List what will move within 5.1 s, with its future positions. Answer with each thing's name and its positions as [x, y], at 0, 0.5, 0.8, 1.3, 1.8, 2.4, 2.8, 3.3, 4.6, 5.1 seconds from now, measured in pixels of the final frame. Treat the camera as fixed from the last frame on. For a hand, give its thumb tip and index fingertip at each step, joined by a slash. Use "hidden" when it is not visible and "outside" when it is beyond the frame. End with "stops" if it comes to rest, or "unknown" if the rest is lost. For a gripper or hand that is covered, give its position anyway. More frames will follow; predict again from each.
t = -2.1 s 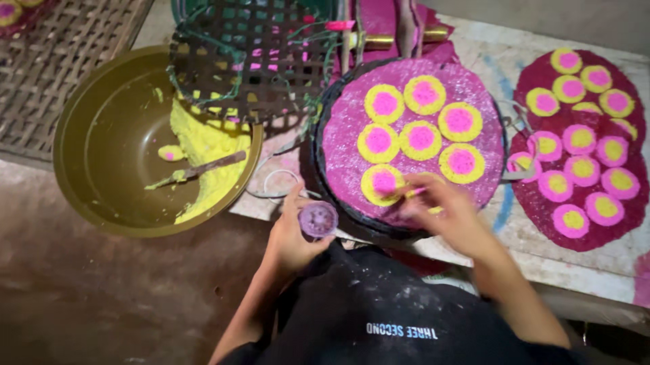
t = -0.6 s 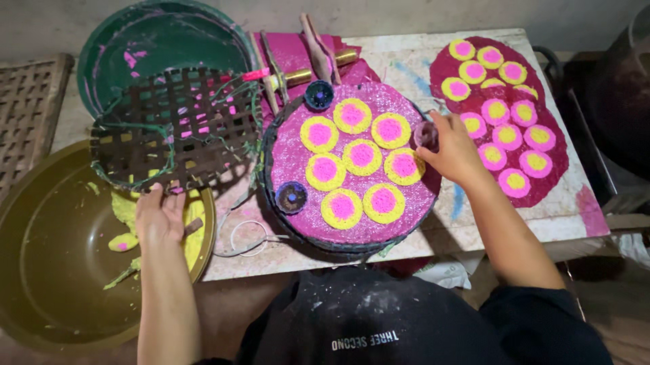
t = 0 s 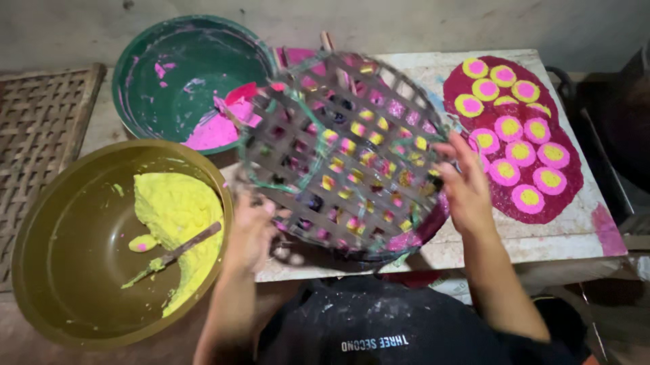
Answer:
round woven bamboo rack: [345, 154] [392, 156] [414, 148] [363, 171] [366, 169] [373, 165] stops
stack of steamer trays with strap handles: [366, 198] [366, 198] [366, 198] [366, 198] [366, 198] [371, 181] stops
left hand: [268, 207]/[261, 185] [305, 206]/[290, 174] [310, 223]/[293, 180] [286, 198]/[275, 168] [285, 205]/[273, 183] [273, 223]/[288, 203] [286, 223]/[294, 202] [280, 218]/[279, 202] [460, 131]/[451, 124] [471, 123]/[464, 121]
right hand: [444, 170]/[452, 138] [488, 180]/[496, 160] [504, 188]/[518, 172] [456, 190]/[462, 177] [451, 182]/[461, 169] [450, 200]/[445, 195] [448, 186]/[442, 187] [473, 177]/[471, 172] [584, 165]/[593, 163] [595, 160]/[598, 161]

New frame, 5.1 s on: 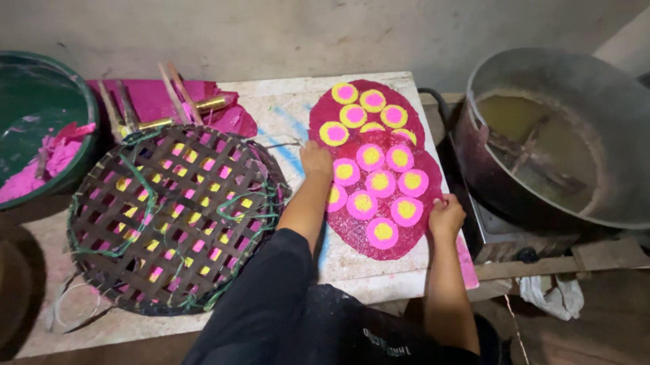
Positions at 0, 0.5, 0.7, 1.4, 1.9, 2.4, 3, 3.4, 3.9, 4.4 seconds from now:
red mesh mat with pink-rimmed crackers: [381, 191] [383, 193] [391, 184] [141, 186] [158, 202] [165, 215] [165, 215] [165, 215] [165, 215] hidden
red mesh mat with yellow-rimmed crackers: [366, 116] [366, 116] [366, 116] [366, 116] [366, 116] [369, 132] [373, 138] [383, 107] [190, 144] [154, 209]
left hand: [326, 157]/[323, 154] [345, 158]/[338, 150] [355, 136]/[357, 135] [24, 166]/[13, 165] [49, 212]/[28, 197] [284, 117]/[289, 110] [320, 128]/[311, 121] [308, 45]/[305, 49] [3, 114]/[9, 120] [24, 268]/[21, 264]
right hand: [437, 198]/[441, 199] [445, 187]/[442, 186] [467, 171]/[460, 170] [230, 101]/[233, 103] [247, 152]/[248, 146] [404, 152]/[408, 152] [430, 143]/[430, 144] [452, 83]/[446, 82] [253, 76]/[252, 79] [232, 166]/[235, 165]

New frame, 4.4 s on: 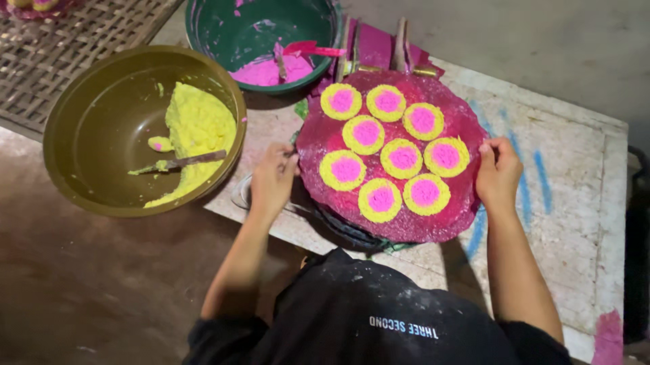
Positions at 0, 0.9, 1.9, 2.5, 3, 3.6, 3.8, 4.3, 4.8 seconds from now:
red mesh mat with yellow-rimmed crackers: [391, 154] [395, 153] [539, 116] outside outside outside outside stops
stack of steamer trays with strap handles: [381, 182] [391, 176] [498, 160] outside outside outside outside stops
left hand: [295, 161]/[291, 156] [258, 155]/[261, 154] outside/[443, 24] outside outside outside outside [588, 195]/[577, 183] outside
right hand: [486, 144]/[485, 144] [542, 156]/[531, 153] outside outside outside outside outside outside unknown

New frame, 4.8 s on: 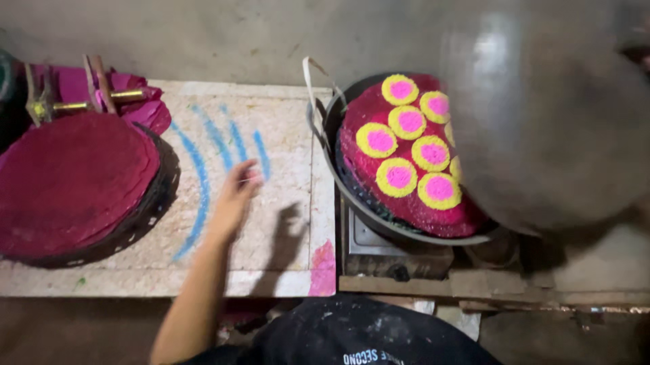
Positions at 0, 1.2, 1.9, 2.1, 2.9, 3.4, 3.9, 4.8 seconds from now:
round tray stacked with red mesh mats: [79, 188] [79, 188] [79, 188] [79, 188] [79, 188] [167, 191] [146, 201] [109, 199]
small dark object: hidden hidden [187, 258] [169, 263] [154, 263] hidden hidden hidden
left hand: [254, 182]/[252, 166] [317, 196]/[300, 187] [62, 359]/[57, 348] outside outside [4, 185]/outside outside outside

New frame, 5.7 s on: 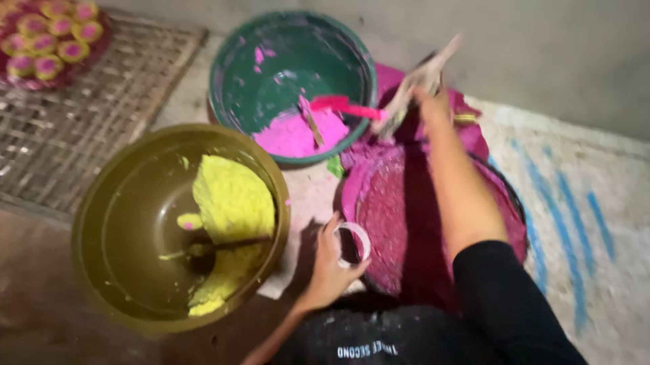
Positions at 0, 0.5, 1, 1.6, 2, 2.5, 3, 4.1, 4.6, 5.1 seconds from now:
white plastic ring mold: [351, 244] [415, 255] [403, 237] stops
wooden dough press with yellow residue: [416, 89] [462, 255] outside [126, 334] [112, 249] [102, 256] [105, 255] [99, 258] [105, 251] [102, 250]
olive basin of yellow dough: [180, 228] [180, 228] [180, 228] [180, 228] [180, 228] [180, 228] [180, 228] [180, 228] [180, 228] [203, 221]
left hand: [366, 265]/[334, 220] [425, 267]/[413, 233] outside/[384, 361] [121, 342]/[146, 320] [117, 287]/[131, 269] [123, 262]/[103, 250] [128, 264]/[101, 250] [123, 265]/[99, 249] [130, 263]/[101, 247] [127, 261]/[104, 246]
right hand: [414, 93]/[431, 85] [511, 288]/[481, 198] outside/[387, 326] [222, 359]/[227, 328] [145, 195]/[97, 183] [241, 243]/[245, 238] [218, 212]/[212, 206] [166, 201]/[168, 199] [197, 102]/[197, 92] [203, 119]/[207, 112]

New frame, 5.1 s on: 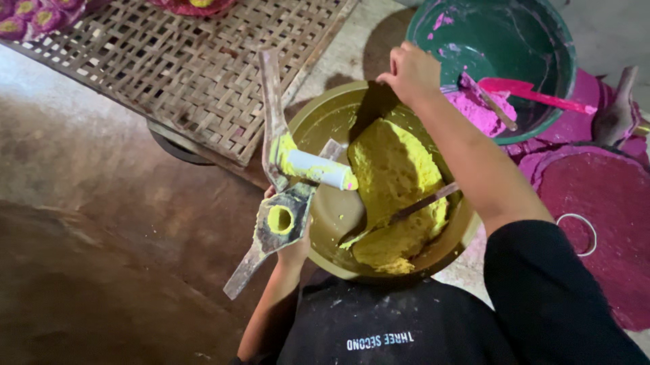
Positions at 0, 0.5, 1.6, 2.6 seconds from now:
wooden dough press with yellow residue: [288, 195] [289, 195] [292, 190] [353, 221]
wooden spatula with yellow dough: [401, 215] [401, 215] [401, 215] [428, 212]
small yellow and pink dough piece: hidden hidden [383, 130] [402, 149]
left hand: [307, 210]/[292, 191] [307, 210]/[295, 193] [307, 206]/[294, 192] [369, 224]/[364, 217]
right hand: [384, 77]/[390, 69] [400, 89]/[379, 73] [390, 173]/[384, 159] [452, 208]/[424, 202]

